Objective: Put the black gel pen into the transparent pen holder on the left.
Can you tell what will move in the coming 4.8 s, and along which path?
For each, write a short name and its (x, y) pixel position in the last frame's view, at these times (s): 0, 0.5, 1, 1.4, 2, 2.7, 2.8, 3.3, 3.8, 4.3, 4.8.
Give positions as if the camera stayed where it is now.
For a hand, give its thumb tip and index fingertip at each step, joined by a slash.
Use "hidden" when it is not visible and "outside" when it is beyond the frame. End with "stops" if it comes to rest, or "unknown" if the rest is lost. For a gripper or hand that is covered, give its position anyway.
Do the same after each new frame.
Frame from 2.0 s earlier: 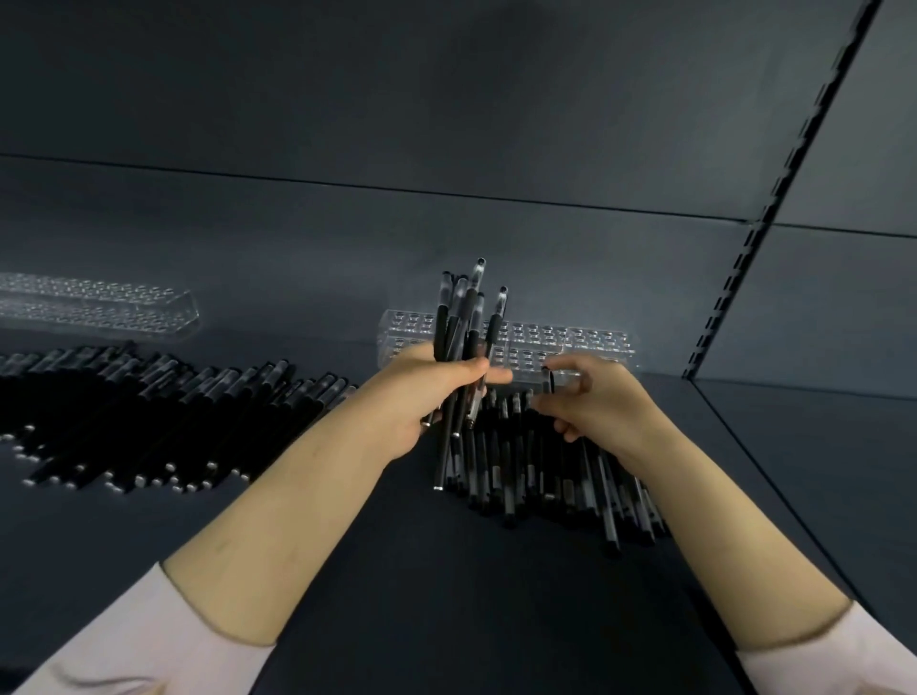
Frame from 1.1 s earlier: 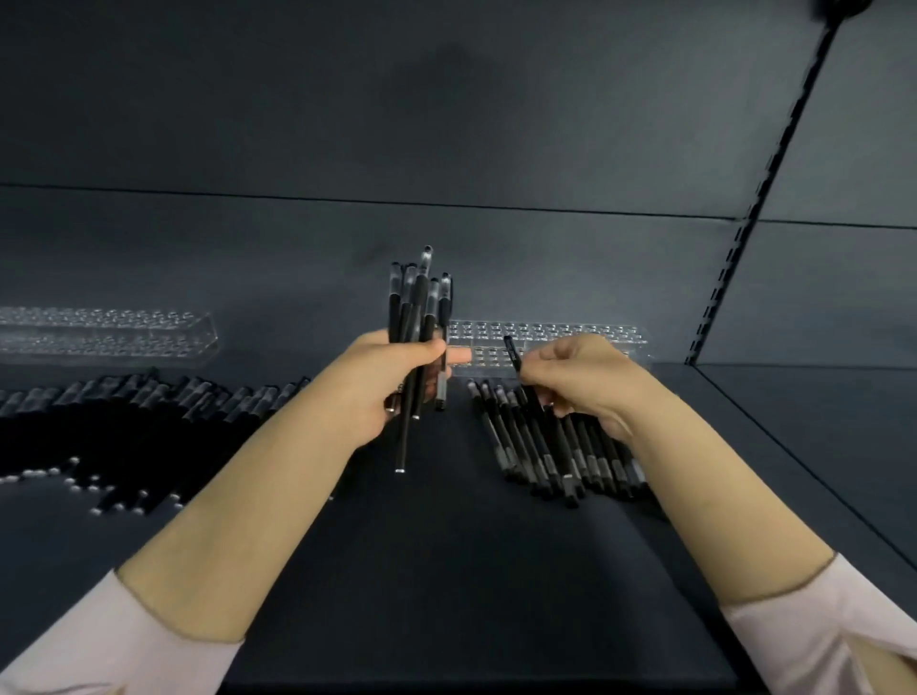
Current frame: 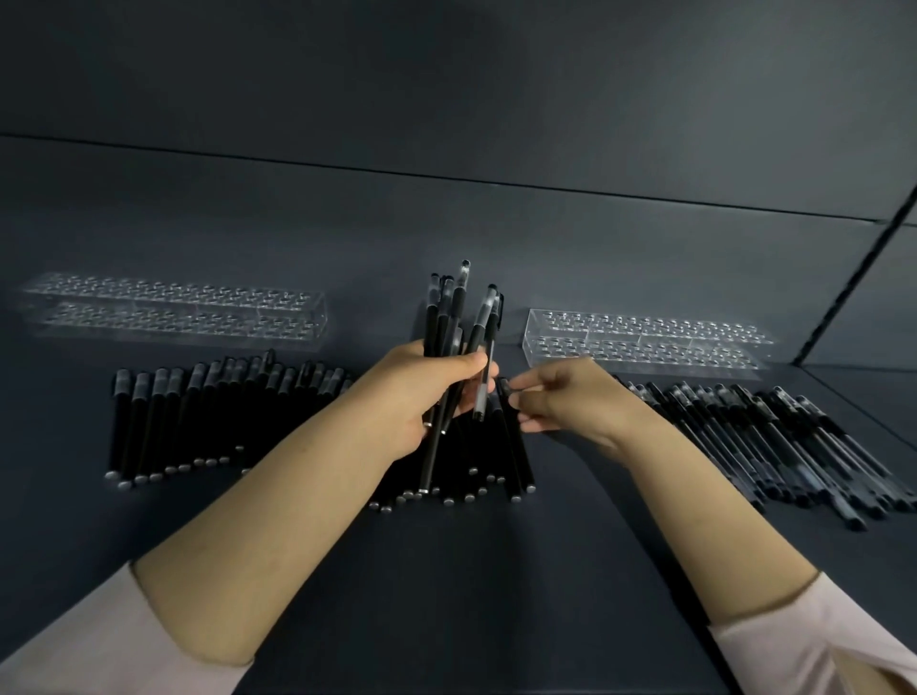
bunch of black gel pens: (454, 361) (465, 373) (520, 361) (548, 359) (536, 369) (426, 339) (429, 336) (463, 354) (470, 350) (430, 344) (424, 329)
clear-barreled black gel pen: (489, 358) (512, 371) (673, 387) (699, 417) hidden hidden hidden hidden hidden hidden hidden
black gel pen: hidden (488, 372) (551, 354) (584, 369) (575, 378) (535, 439) (536, 440) hidden hidden hidden hidden
black gel pen: hidden hidden hidden hidden hidden hidden hidden (463, 398) (473, 379) (538, 355) hidden
black gel pen: hidden hidden hidden hidden hidden hidden hidden hidden hidden (430, 389) (439, 370)
left hand: (484, 356)/(489, 355) (503, 371)/(510, 369) (558, 347)/(561, 354) (586, 361)/(588, 360) (576, 370)/(585, 371) (446, 342)/(458, 340) (454, 342)/(462, 340) (485, 361)/(497, 360) (493, 367)/(509, 368) (452, 360)/(461, 351) (455, 342)/(457, 334)
right hand: (512, 399)/(510, 392) (520, 350)/(513, 359) (660, 364)/(667, 363) (689, 397)/(695, 393) (584, 335)/(579, 347) (488, 387)/(499, 369) (488, 390)/(497, 370) (507, 314)/(498, 320) (519, 320)/(517, 319) (548, 326)/(555, 317) (486, 367)/(492, 353)

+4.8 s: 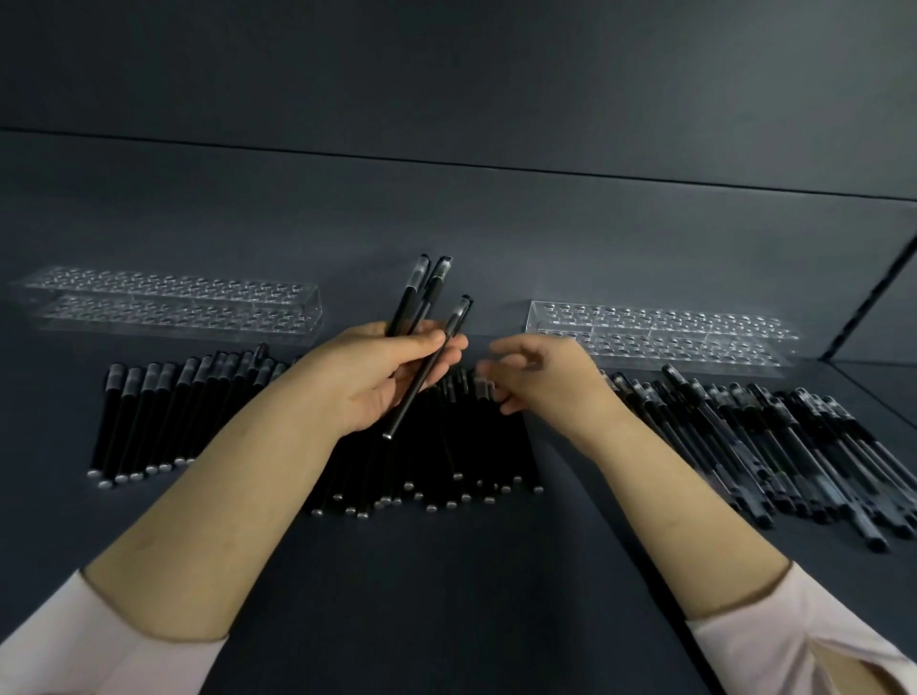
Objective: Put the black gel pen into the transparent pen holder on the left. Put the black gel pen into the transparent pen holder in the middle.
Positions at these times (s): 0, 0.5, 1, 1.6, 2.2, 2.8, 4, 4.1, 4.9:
bunch of black gel pens: (411, 325) (429, 328) (425, 325) (471, 353) (398, 318) (425, 325) hidden hidden hidden
black gel pen: (427, 368) (482, 359) (497, 414) hidden hidden hidden hidden hidden hidden
black gel pen: hidden hidden hidden (489, 346) (514, 374) hidden hidden hidden hidden
left hand: (443, 339)/(446, 331) (457, 347)/(469, 344) (429, 307)/(454, 347) (479, 350)/(489, 391) (389, 304)/(411, 347) (430, 333)/(444, 339) (517, 404)/(506, 370) (521, 401)/(505, 368) outside
right hand: (478, 365)/(486, 349) (525, 309)/(522, 313) (498, 355)/(495, 364) (503, 318)/(505, 322) (532, 313)/(531, 320) (483, 323)/(472, 333) (667, 390)/(665, 382) (668, 390)/(667, 381) outside

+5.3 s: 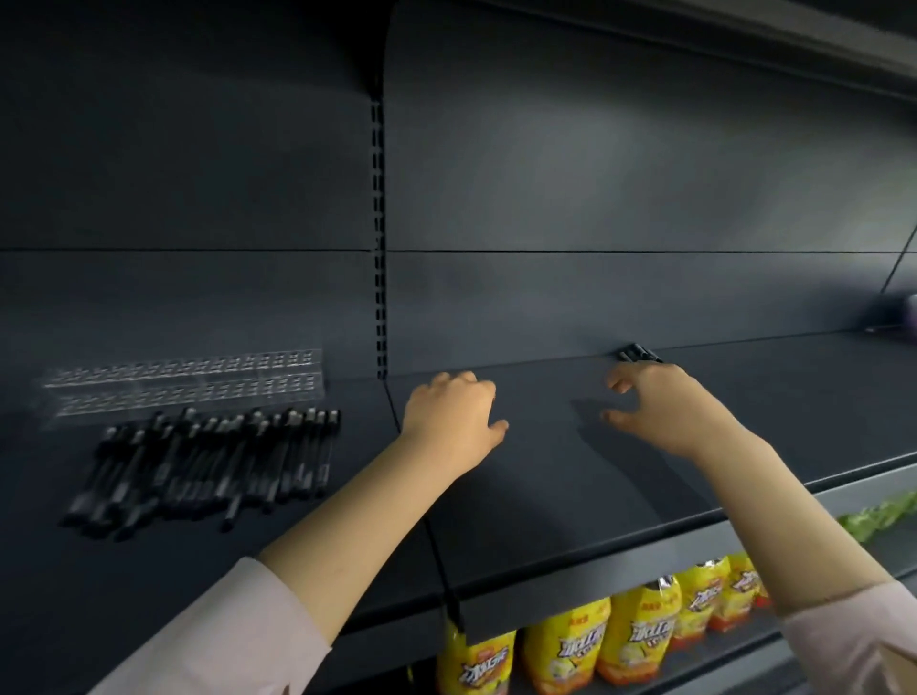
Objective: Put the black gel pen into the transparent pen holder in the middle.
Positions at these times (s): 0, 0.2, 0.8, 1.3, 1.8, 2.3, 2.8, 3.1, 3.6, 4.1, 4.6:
bunch of black gel pens: (645, 361) (645, 361) (658, 366) (637, 366) (646, 367) (650, 377) (511, 457) (269, 613) outside outside outside
left hand: (512, 416)/(492, 396) (561, 413)/(539, 398) (681, 368)/(633, 359) (661, 366)/(618, 358) (661, 369)/(631, 365) (682, 364)/(672, 378) (561, 439)/(555, 450) (338, 581)/(334, 588) (17, 532)/(44, 527) outside outside
right hand: (605, 409)/(607, 382) (653, 409)/(655, 388) (695, 356)/(692, 352) (690, 347)/(687, 344) (684, 350)/(686, 349) (686, 331)/(674, 339) (521, 370)/(497, 369) (296, 451)/(243, 467) (28, 437)/(14, 445) outside outside

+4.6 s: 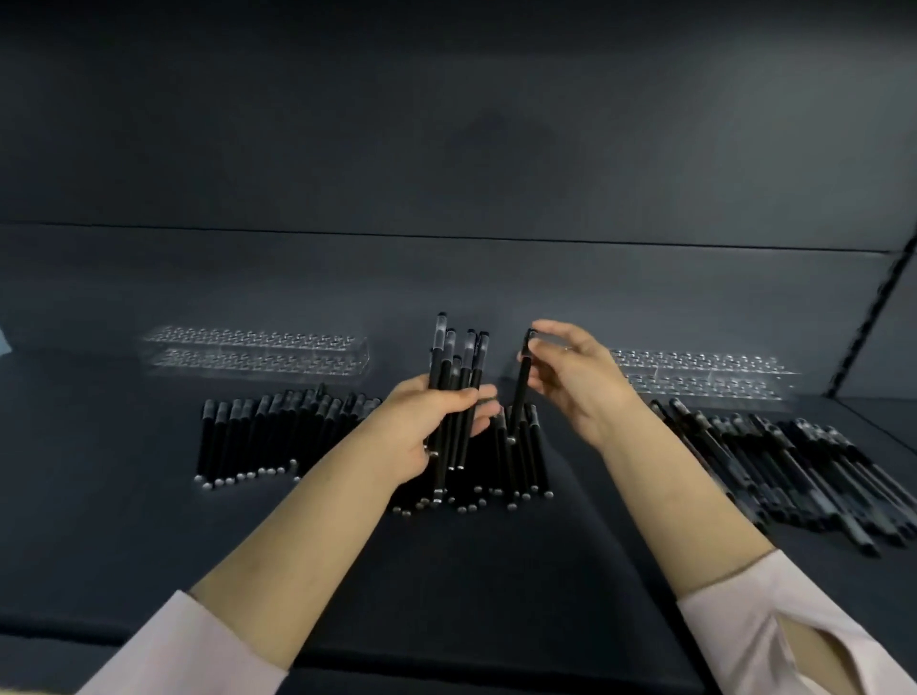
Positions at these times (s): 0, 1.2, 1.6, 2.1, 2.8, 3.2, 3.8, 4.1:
bunch of black gel pens: (454, 401) (412, 391) (395, 397) (389, 397) (375, 373) (414, 399) (418, 405) (389, 391)
black gel pen: hidden (444, 380) (469, 426) hidden hidden hidden hidden hidden
black gel pen: hidden (429, 382) (434, 351) (469, 383) hidden hidden hidden hidden
black gel pen: hidden hidden hidden hidden hidden (422, 418) (440, 403) (481, 432)
left hand: (477, 395)/(483, 387) (439, 371)/(451, 374) (417, 378)/(436, 370) (410, 376)/(425, 365) (401, 348)/(416, 351) (442, 381)/(455, 389) (444, 387)/(463, 399) (421, 368)/(440, 381)
right hand: (529, 344)/(527, 328) (464, 330)/(460, 336) (460, 388)/(465, 382) (462, 384)/(467, 393) (445, 364)/(458, 397) (455, 346)/(448, 349) (465, 342)/(464, 340) (472, 371)/(473, 371)

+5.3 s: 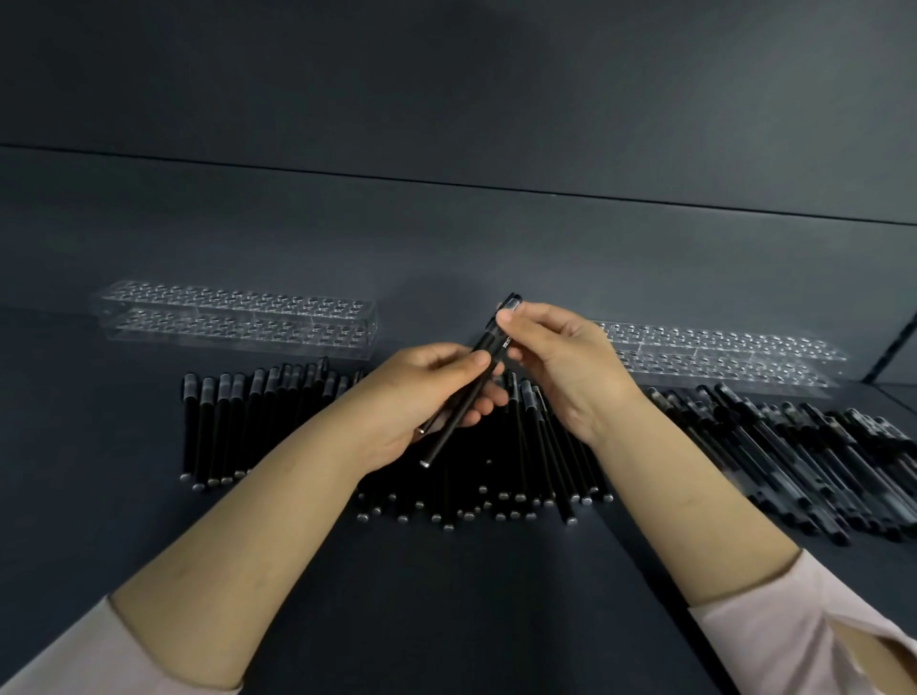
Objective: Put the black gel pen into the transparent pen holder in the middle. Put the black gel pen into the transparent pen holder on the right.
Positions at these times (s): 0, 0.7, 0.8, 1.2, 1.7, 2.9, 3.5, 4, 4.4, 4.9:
bunch of black gel pens: (468, 378) (467, 419) hidden hidden hidden hidden hidden hidden hidden hidden
bunch of black gel pens: hidden (228, 434) (228, 434) (228, 434) (228, 434) (233, 394) (238, 401) (237, 396) (239, 397) (156, 394)
left hand: (487, 355)/(501, 372) (478, 369)/(484, 367) (487, 388)/(490, 371) (467, 383)/(467, 364) (238, 400)/(228, 384) (298, 411)/(231, 348) (288, 402)/(215, 356) (294, 407)/(260, 404) (286, 411)/(256, 401) (225, 402)/(217, 405)
right hand: (498, 316)/(499, 311) (537, 384)/(539, 374) (536, 395)/(540, 377) (515, 372)/(519, 355) (372, 426)/(374, 384) (338, 376)/(321, 380) (344, 366)/(330, 369) (337, 367)/(327, 370) (331, 368)/(322, 370) (304, 352)/(306, 354)

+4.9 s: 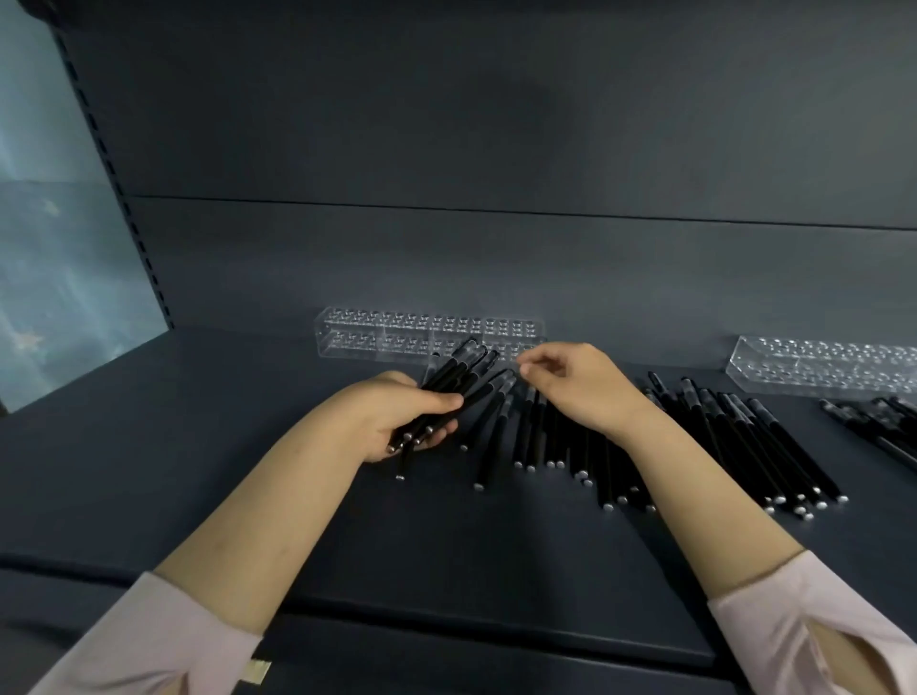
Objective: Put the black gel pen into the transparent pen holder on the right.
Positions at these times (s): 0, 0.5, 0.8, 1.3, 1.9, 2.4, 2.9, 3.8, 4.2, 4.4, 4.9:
bunch of black gel pens: (444, 394) (351, 338) (297, 312) (259, 299) (257, 297) (255, 287) (245, 290) (247, 292) (252, 293) (262, 292) (260, 298)
black gel pen: hidden (397, 347) (360, 311) (332, 252) (326, 290) stops
black gel pen: hidden hidden hidden (309, 302) (309, 301) (308, 289) (342, 245) (343, 290) (335, 288) stops
black gel pen: hidden hidden hidden hidden hidden hidden (281, 301) (285, 303) (295, 305) (304, 306) (350, 250)
left hand: (461, 404)/(453, 407) (379, 354)/(396, 347) (332, 317)/(350, 322) (295, 306)/(302, 305) (292, 300)/(302, 299) (293, 293)/(306, 294) (286, 293)/(296, 293) (287, 292)/(295, 291) (294, 295)/(305, 298) (300, 298)/(314, 301) (301, 308)/(317, 302)
right hand: (518, 363)/(513, 364) (410, 302)/(409, 289) (371, 267)/(385, 251) (345, 214)/(343, 199) (326, 249)/(321, 242) (295, 236)/(300, 227) (348, 203)/(349, 191) (340, 251)/(337, 241) (320, 254)/(324, 243) (309, 263)/(316, 261) (366, 211)/(368, 198)

